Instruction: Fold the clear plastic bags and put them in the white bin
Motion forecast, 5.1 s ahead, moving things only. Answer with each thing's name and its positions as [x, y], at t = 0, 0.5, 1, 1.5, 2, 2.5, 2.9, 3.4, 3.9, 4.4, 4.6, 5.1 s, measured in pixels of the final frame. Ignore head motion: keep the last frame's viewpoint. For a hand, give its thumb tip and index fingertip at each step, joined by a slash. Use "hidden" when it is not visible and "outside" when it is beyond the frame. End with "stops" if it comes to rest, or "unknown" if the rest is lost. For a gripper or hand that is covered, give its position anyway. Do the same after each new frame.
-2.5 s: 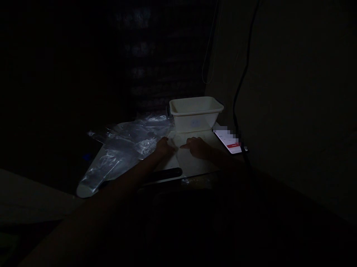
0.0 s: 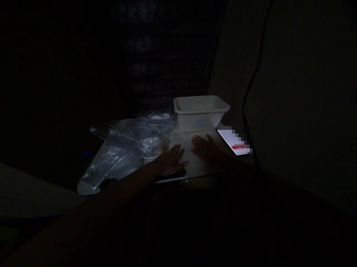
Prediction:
clear plastic bag: [192, 154] [196, 155] [196, 154] [196, 154] [196, 151] [194, 153] [193, 154] [194, 145] [194, 143] [192, 145] stops
left hand: [187, 165]/[185, 151] [182, 173]/[186, 150] [189, 183]/[199, 164] [189, 174]/[194, 166] [183, 148]/[186, 148] [182, 158]/[181, 142] [181, 157]/[184, 153] [179, 152]/[181, 154] [178, 152]/[180, 151] [178, 154]/[178, 147] [181, 154]/[179, 147] [186, 149]/[186, 141]
right hand: [194, 151]/[190, 144] [214, 146]/[206, 141] [206, 148]/[198, 142] [208, 146]/[200, 140] [210, 152]/[201, 144] [205, 150]/[203, 151] [211, 154]/[202, 150] [208, 149]/[208, 152] [207, 148]/[205, 146] [208, 148]/[206, 139] stops

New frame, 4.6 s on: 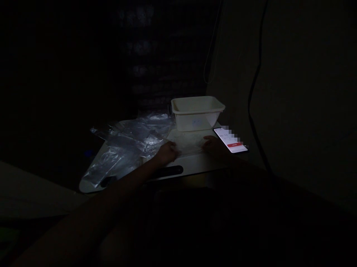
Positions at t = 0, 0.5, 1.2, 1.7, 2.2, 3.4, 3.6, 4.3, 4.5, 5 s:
left hand: [178, 153]/[177, 146] [184, 148]/[184, 140] [187, 153]/[179, 142] [187, 153]/[180, 143] [188, 154]/[178, 143] [188, 150]/[180, 141] stops
right hand: [204, 147]/[203, 139] [205, 147]/[203, 141] [206, 148]/[203, 140] [192, 139]/[186, 136] [190, 148]/[187, 142] [195, 146]/[192, 140] [195, 147]/[193, 139] [186, 148]/[184, 141] [188, 147]/[186, 140] [194, 146]/[192, 138]

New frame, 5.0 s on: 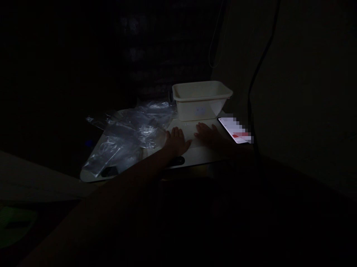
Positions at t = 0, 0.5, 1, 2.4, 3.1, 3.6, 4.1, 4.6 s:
clear plastic bag: [191, 135] [191, 135] [191, 135] [189, 133] [190, 134] [192, 127] [187, 136] [187, 137]
right hand: [196, 136]/[195, 128] [196, 136]/[195, 127] [196, 135]/[195, 126] [201, 136]/[194, 131] [202, 133]/[197, 128] [205, 119]/[194, 122] [199, 127]/[193, 129] [200, 130]/[199, 130]

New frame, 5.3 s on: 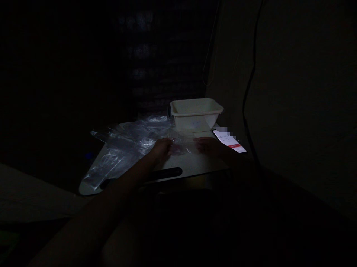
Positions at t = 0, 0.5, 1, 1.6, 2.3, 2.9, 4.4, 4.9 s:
clear plastic bag: [186, 146] [187, 147] [189, 146] [186, 154] [184, 153] [183, 153] [189, 151] [189, 155]
left hand: [173, 144]/[173, 142] [172, 147]/[177, 144] [177, 147]/[179, 141] [183, 156]/[181, 146] [183, 156]/[180, 147] [185, 156]/[179, 147] [179, 147]/[180, 146] [181, 153]/[179, 154]
right hand: [198, 142]/[196, 140] [203, 135]/[197, 140] [202, 141]/[199, 137] [180, 154]/[177, 145] [180, 155]/[177, 148] [186, 151]/[183, 144] [201, 147]/[194, 147] [199, 143]/[197, 143]

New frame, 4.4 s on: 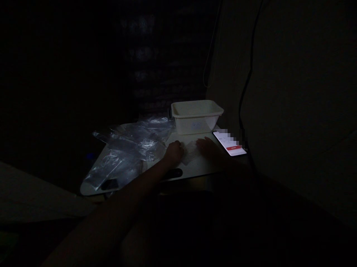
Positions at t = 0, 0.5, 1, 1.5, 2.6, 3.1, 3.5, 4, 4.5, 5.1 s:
left hand: [180, 148]/[180, 147] [182, 154]/[180, 155] [184, 147]/[183, 149] [183, 146]/[182, 146] [178, 148]/[181, 147] [186, 153]/[185, 143] [191, 159]/[190, 147] [192, 162]/[189, 148] stops
right hand: [202, 149]/[194, 148] [199, 145]/[198, 144] [195, 142]/[194, 145] [193, 145]/[189, 147] [195, 149]/[190, 144] [191, 142]/[187, 139] [184, 152]/[184, 147] [183, 154]/[185, 146] [183, 154]/[184, 146] [189, 150]/[186, 150]

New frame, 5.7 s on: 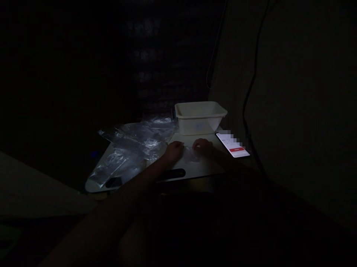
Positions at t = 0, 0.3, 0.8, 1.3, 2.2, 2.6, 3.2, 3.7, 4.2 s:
clear plastic bag: [190, 152] [189, 148] [191, 146] [190, 143] [194, 143] [200, 116] [190, 126] [192, 129] [192, 128]
left hand: [184, 146]/[186, 148] [185, 146]/[184, 149] [189, 150]/[185, 151] [184, 143]/[183, 145] [179, 115]/[177, 120] [181, 125]/[180, 126] [182, 136]/[181, 136] stops
right hand: [195, 148]/[193, 149] [194, 143]/[195, 145] [197, 141]/[198, 144] [191, 146]/[195, 147] [198, 140]/[201, 144] [204, 114]/[206, 118] [190, 125]/[194, 126] [193, 129]/[197, 125] [193, 123]/[196, 123]

